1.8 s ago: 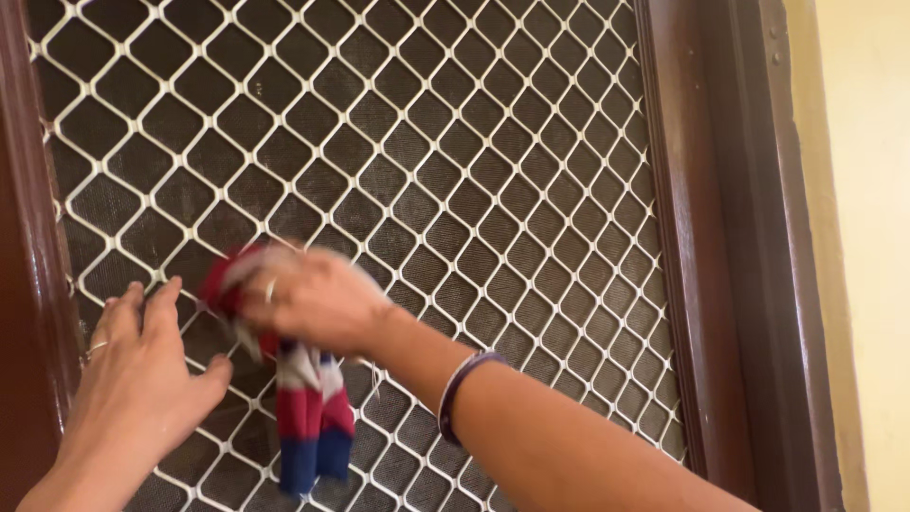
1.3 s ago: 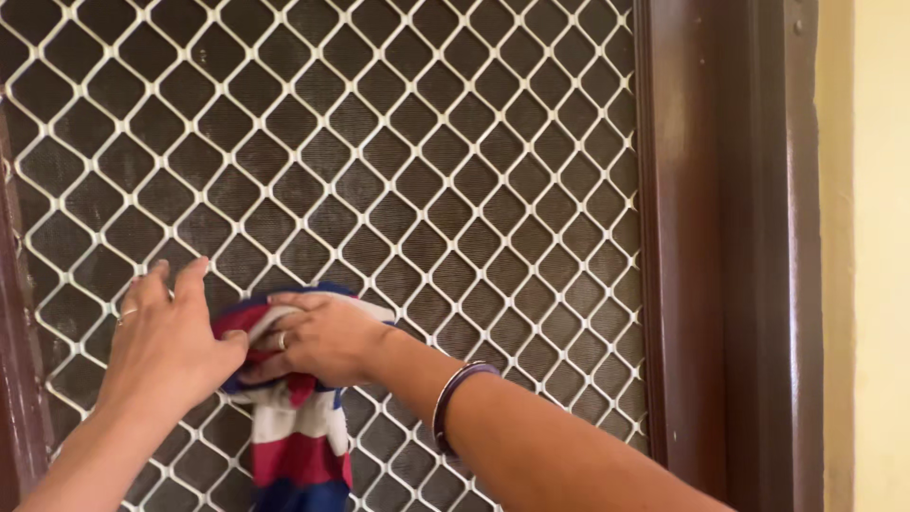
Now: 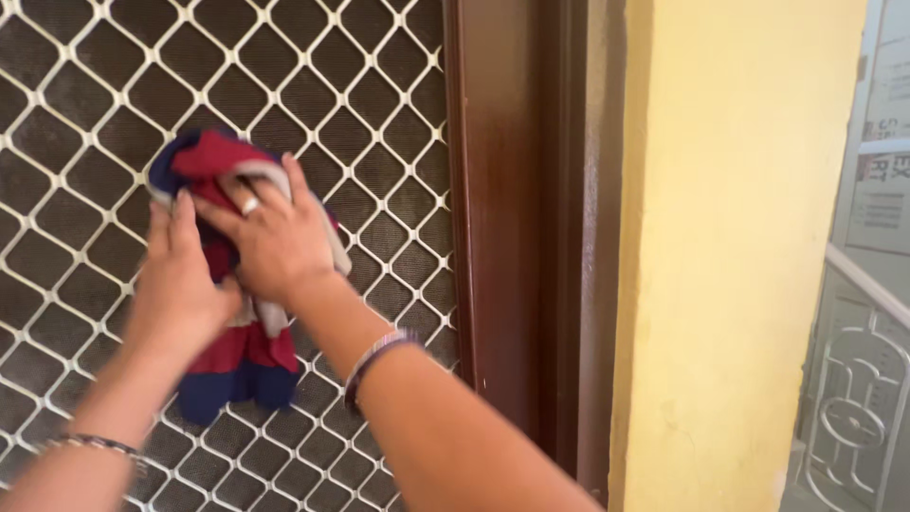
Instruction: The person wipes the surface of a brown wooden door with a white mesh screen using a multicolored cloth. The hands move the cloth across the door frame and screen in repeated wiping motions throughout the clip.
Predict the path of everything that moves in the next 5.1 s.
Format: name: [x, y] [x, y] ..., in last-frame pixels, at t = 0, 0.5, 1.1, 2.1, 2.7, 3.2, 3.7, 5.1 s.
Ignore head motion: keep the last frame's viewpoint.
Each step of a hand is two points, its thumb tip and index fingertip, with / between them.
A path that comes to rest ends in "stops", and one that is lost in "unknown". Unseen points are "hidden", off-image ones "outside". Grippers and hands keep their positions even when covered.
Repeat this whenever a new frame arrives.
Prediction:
multicolored striped cloth: [239, 263] [277, 402] [338, 302] [266, 355] [268, 444] [240, 326] [230, 385] [416, 340]
left hand: [236, 281]/[175, 189] [250, 378]/[217, 346] [311, 298]/[293, 257] [249, 367]/[228, 302] [255, 455]/[237, 385] [172, 353]/[185, 286] [177, 400]/[158, 344] [345, 277]/[342, 253]
right hand: [232, 257]/[197, 192] [278, 388]/[251, 360] [332, 313]/[323, 255] [269, 361]/[270, 298] [266, 459]/[267, 415] [207, 325]/[222, 270] [232, 375]/[213, 344] [424, 245]/[434, 211]

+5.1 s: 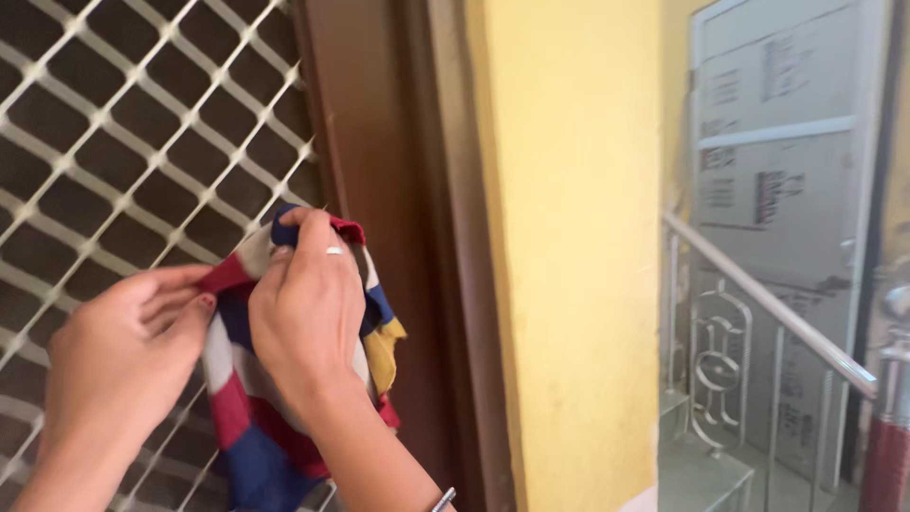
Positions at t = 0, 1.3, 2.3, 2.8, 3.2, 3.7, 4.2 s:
multicolored striped cloth: [291, 356] [371, 82] [351, 142] [321, 28] outside [337, 43] [313, 14]
left hand: [204, 300]/[203, 276] [332, 62]/outside [326, 147]/[300, 85] outside outside [300, 46]/outside outside
right hand: [284, 256]/[293, 222] outside [321, 91]/[310, 26] outside outside outside outside

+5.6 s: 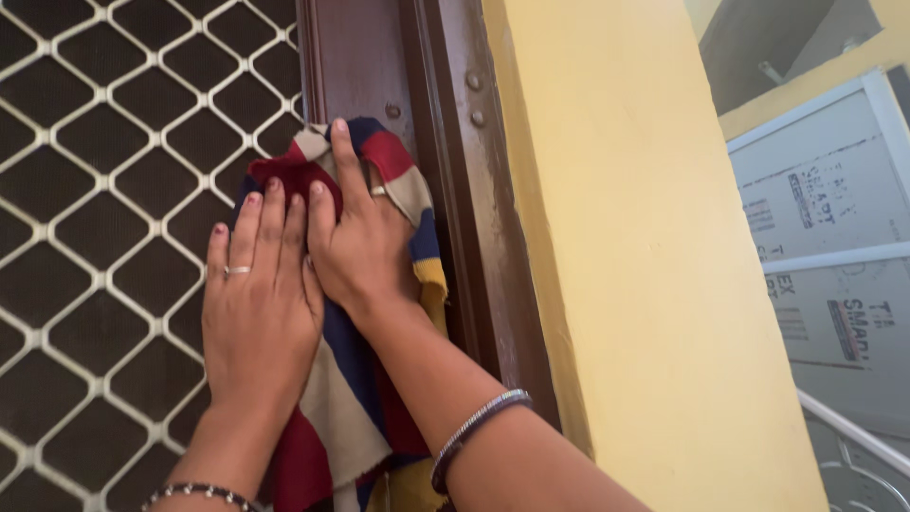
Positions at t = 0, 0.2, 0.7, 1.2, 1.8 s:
multicolored striped cloth: [341, 313] [353, 359] [357, 430] outside outside
left hand: [308, 259]/[297, 195] [322, 309]/[313, 244] [319, 384]/[306, 324] outside/[304, 475] outside
right hand: [320, 188]/[340, 122] [334, 243]/[354, 178] [324, 330]/[352, 262] [316, 486]/[345, 404] outside

